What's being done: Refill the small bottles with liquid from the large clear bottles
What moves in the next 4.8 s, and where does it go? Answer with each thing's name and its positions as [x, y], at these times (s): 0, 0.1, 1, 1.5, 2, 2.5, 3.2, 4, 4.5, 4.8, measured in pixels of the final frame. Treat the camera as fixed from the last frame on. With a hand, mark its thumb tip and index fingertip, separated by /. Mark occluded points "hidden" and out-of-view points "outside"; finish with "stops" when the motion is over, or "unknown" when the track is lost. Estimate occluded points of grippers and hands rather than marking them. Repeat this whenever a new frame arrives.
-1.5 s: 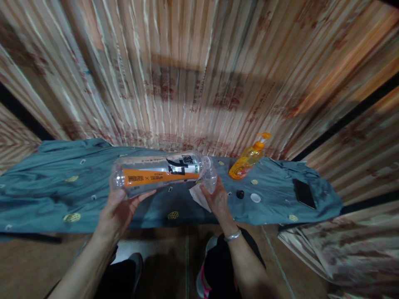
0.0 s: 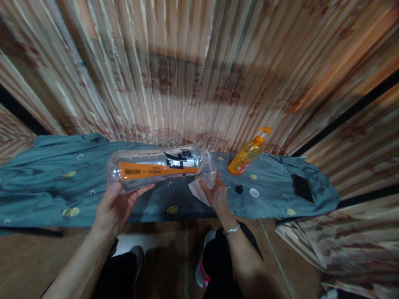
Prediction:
left hand: [123, 179]/[133, 160] [124, 178]/[133, 160] [125, 179]/[132, 161] [124, 179]/[135, 165] [125, 178]/[133, 160] [125, 179]/[131, 161] [122, 180]/[125, 157] stops

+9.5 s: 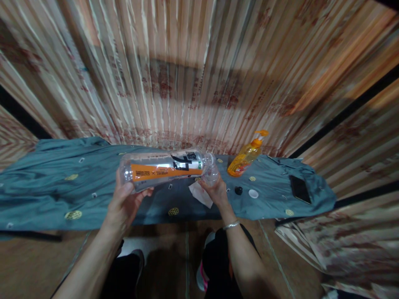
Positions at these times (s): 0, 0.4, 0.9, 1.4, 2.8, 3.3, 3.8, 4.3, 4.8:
left hand: [133, 182]/[134, 161] [132, 181]/[132, 160] [135, 181]/[130, 159] [136, 181]/[140, 166] [133, 181]/[141, 166] [133, 180]/[141, 168] stops

